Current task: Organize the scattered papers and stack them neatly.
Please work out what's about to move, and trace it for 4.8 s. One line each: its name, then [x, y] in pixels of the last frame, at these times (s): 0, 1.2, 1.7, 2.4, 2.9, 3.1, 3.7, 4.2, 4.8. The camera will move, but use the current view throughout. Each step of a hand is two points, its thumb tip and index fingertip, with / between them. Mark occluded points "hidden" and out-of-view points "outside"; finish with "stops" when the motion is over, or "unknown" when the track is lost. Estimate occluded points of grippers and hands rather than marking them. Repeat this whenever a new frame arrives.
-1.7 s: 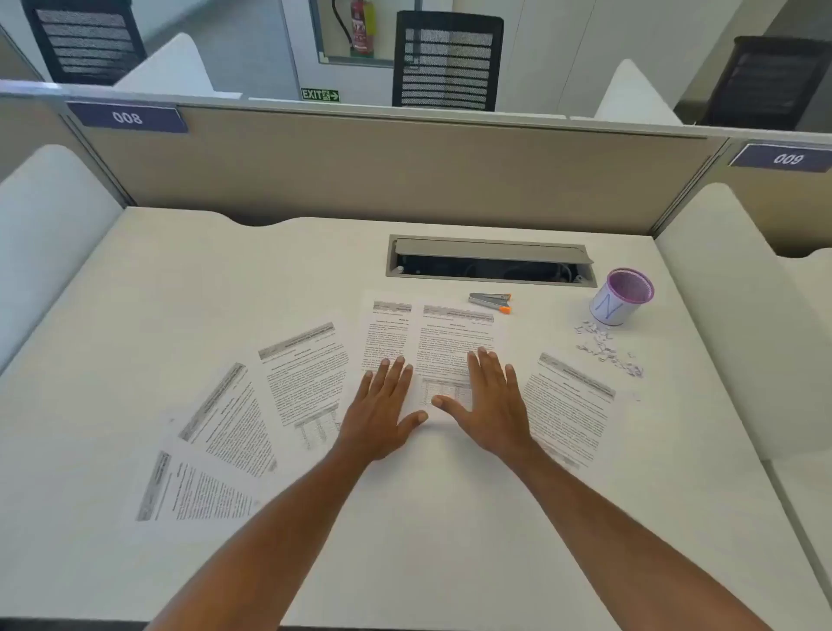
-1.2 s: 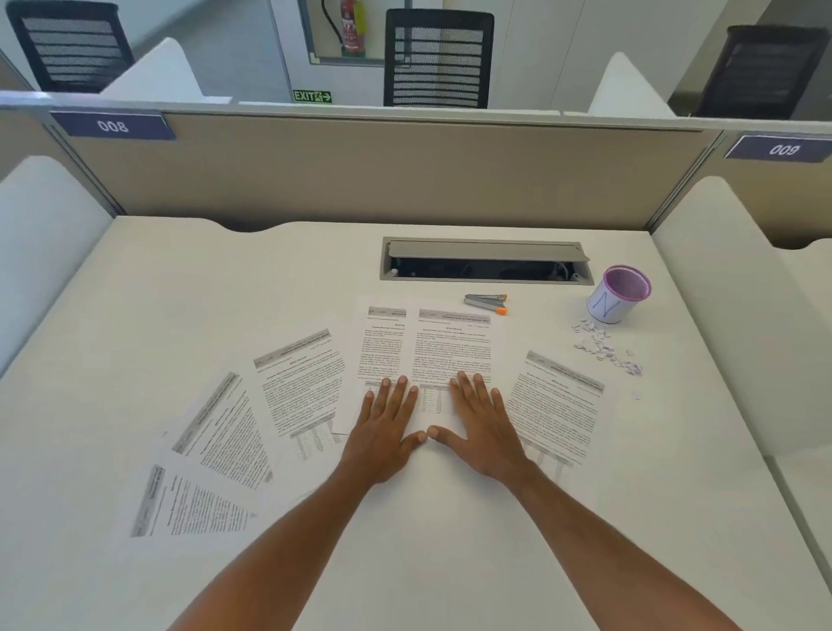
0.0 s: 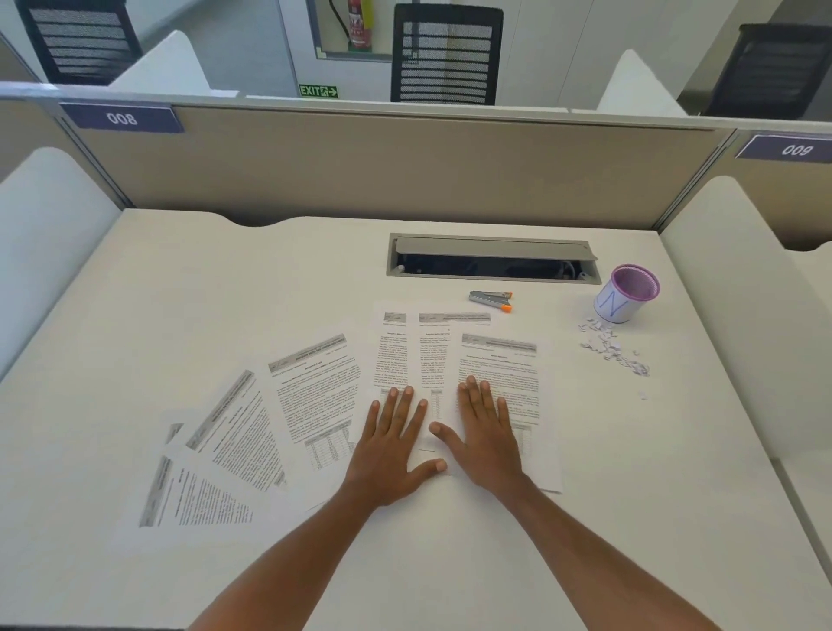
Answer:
printed paper sheet: [501, 397] [461, 392] [457, 390] [453, 392] [457, 388] [459, 391] [460, 398] [476, 387] [489, 336]
printed paper sheet: [439, 362] [452, 320] [452, 318] [451, 312] [455, 306] [456, 312] [459, 319] [461, 295] [482, 253]
printed paper sheet: [321, 397] [354, 403] stops
printed paper sheet: [242, 436] [275, 427] stops
printed paper sheet: [198, 498] [208, 484] stops
left hand: [441, 461]/[421, 401] [435, 455]/[404, 396] [437, 458]/[410, 398] [434, 455]/[409, 398] [430, 448]/[410, 396] [429, 447]/[410, 396] [428, 447]/[409, 396] [428, 428]/[395, 378] [433, 317]/[435, 308]
right hand: [437, 423]/[466, 383] [451, 433]/[511, 397] [458, 412]/[519, 382] [455, 384]/[480, 390] [483, 360]/[474, 369] [484, 357]/[470, 368] [485, 396]/[483, 384] [513, 387]/[508, 371] [523, 353]/[524, 328]

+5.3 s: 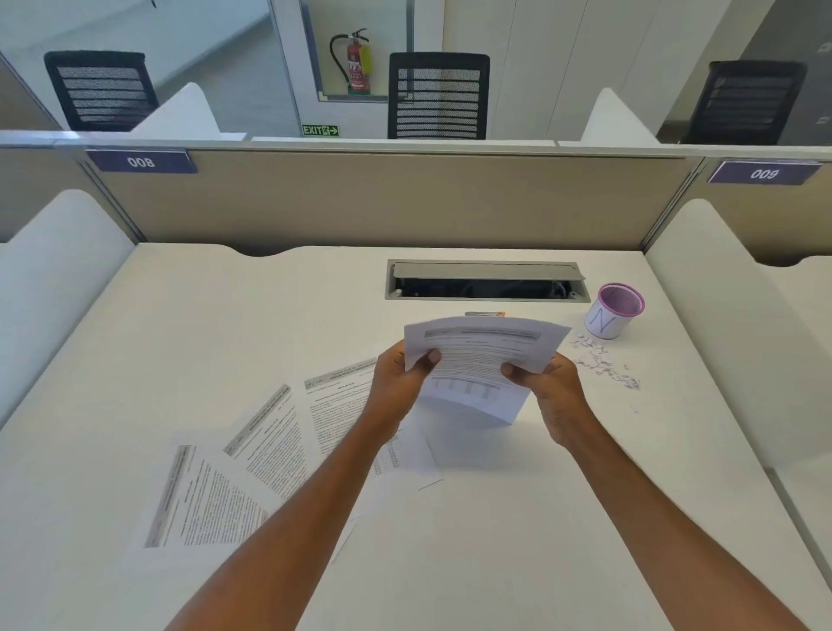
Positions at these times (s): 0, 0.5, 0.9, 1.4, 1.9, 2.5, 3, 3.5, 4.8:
printed paper sheet: [476, 364] [475, 361] [476, 361] [457, 367] [461, 401] [447, 422] [455, 421] [428, 430] [402, 447]
printed paper sheet: [343, 411] [343, 411] [343, 411] [343, 411] [351, 425] [374, 420] [397, 404] hidden hidden
printed paper sheet: [272, 444] [272, 444] [272, 444] [272, 444] [275, 429] [331, 407] hidden hidden hidden
printed paper sheet: [211, 503] [211, 503] [211, 503] [211, 503] [213, 485] [272, 446] [330, 414] [337, 395] hidden
left hand: [438, 348]/[438, 329] [438, 352]/[440, 332] [437, 359]/[435, 342] [371, 375]/[373, 373] [320, 437]/[272, 430] [373, 421]/[332, 401] [407, 423]/[382, 391] [362, 425]/[334, 405] [361, 457]/[323, 426]
right hand: [500, 370]/[509, 346] [499, 370]/[508, 345] [494, 380]/[502, 354] [498, 386]/[499, 374] [498, 413]/[498, 405] [488, 431]/[487, 425] [475, 433]/[477, 420] [475, 429]/[492, 400] [460, 499]/[496, 437]

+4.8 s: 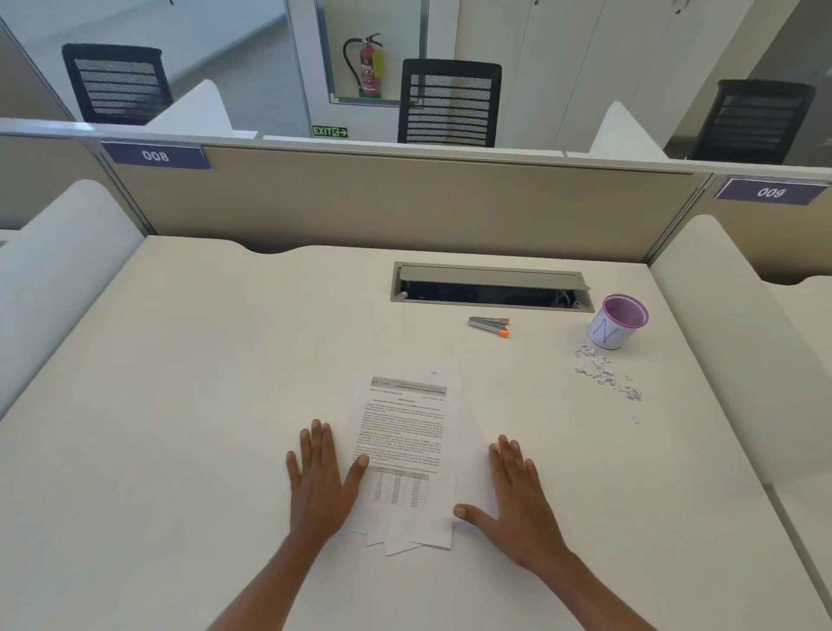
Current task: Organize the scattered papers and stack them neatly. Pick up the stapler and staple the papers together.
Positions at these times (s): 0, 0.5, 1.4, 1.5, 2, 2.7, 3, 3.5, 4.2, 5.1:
printed paper sheet: [403, 449] [417, 456] [415, 446] [415, 445] [415, 442] [404, 435] [411, 438] [407, 438] [416, 434] [459, 386]
left hand: [363, 456]/[325, 424] [402, 503]/[361, 460] [389, 487]/[366, 435] [404, 498]/[387, 445] [409, 504]/[395, 458] [408, 504]/[395, 456] [409, 504]/[395, 457] [408, 504]/[394, 457] [408, 498]/[392, 453] [412, 367]/[411, 346]
right hand: [459, 503]/[497, 442] [447, 524]/[485, 460] [472, 498]/[494, 453] [466, 502]/[490, 459] [453, 482]/[485, 449] [421, 452]/[437, 414] [447, 463]/[459, 452] [423, 470]/[437, 449] [448, 438]/[440, 418] [509, 390]/[511, 359]

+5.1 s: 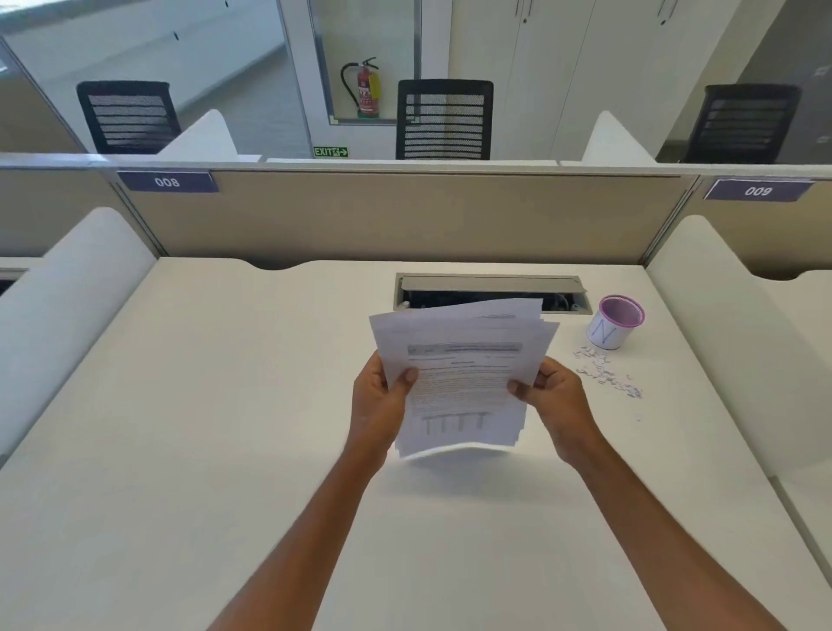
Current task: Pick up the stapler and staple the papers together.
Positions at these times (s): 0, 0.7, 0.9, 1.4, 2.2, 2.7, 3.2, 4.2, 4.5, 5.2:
printed paper sheet: [460, 386] [464, 388] [464, 386] [462, 386] [421, 348] [454, 370] [453, 383] [446, 406] [446, 404] [448, 399]
left hand: [414, 369]/[413, 350] [420, 372]/[421, 348] [417, 369]/[420, 347] [418, 375]/[416, 353] [392, 369]/[383, 349] [355, 368]/[364, 358] [386, 365]/[392, 361] [389, 392]/[388, 382] [387, 393]/[386, 381] [398, 374]/[404, 371]
right hand: [508, 389]/[509, 359] [490, 396]/[500, 369] [492, 392]/[502, 366] [486, 401]/[497, 375] [501, 396]/[504, 377] [508, 392]/[515, 361] [503, 399]/[511, 377] [491, 415]/[498, 395] [491, 414]/[498, 393] [485, 393]/[489, 359]

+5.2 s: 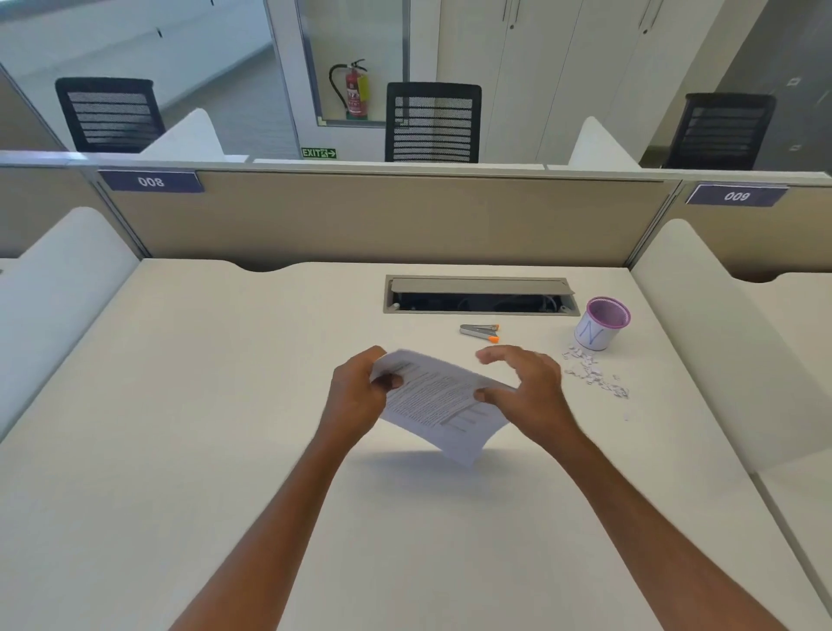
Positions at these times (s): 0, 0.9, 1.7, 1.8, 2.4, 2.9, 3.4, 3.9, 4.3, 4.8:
printed paper sheet: [439, 401] [452, 377] [443, 382] [444, 379] [430, 407] [427, 444] [441, 461] [442, 463] [439, 464] [433, 457]
grey and orange stapler: [480, 332] [480, 332] [480, 332] [480, 332] [480, 332] [480, 332] [480, 332] [472, 330] [462, 334] [433, 347]
left hand: [389, 376]/[395, 373] [410, 354]/[412, 347] [407, 369]/[409, 358] [406, 368]/[409, 358] [390, 358]/[394, 362] [388, 372]/[396, 379] [403, 392]/[404, 406] [404, 393]/[403, 408] [403, 395]/[402, 408] [407, 385]/[413, 373]
right hand: [476, 395]/[480, 361] [482, 389]/[487, 368] [468, 401]/[473, 379] [468, 399]/[474, 377] [461, 418]/[464, 396] [458, 446]/[459, 428] [480, 363]/[486, 352] [481, 335]/[481, 330] [462, 342]/[465, 342] [431, 355]/[430, 347]

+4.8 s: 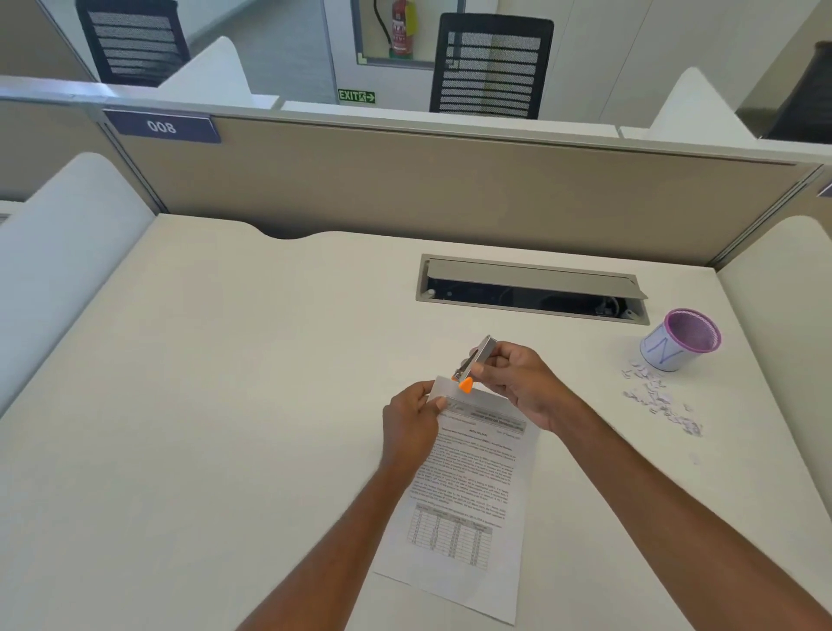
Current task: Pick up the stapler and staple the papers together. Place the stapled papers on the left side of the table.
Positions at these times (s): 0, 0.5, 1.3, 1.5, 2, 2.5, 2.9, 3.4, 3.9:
grey and orange stapler: [474, 363] [462, 381] [458, 383] [457, 380] [455, 382] [480, 354] [526, 339] [520, 347] [546, 361]
left hand: [438, 400]/[446, 387] [450, 399]/[448, 389] [460, 401]/[455, 396] [457, 397]/[448, 397] [456, 415]/[447, 385] [440, 398]/[441, 402] [437, 406]/[432, 414] [437, 407]/[434, 413] [430, 395]/[430, 400]
right hand: [471, 371]/[470, 358] [460, 385]/[460, 370] [456, 389]/[456, 374] [455, 386]/[454, 372] [451, 387]/[453, 372] [478, 353]/[474, 340] [529, 347]/[522, 339] [527, 346]/[526, 346] [527, 358]/[529, 355]

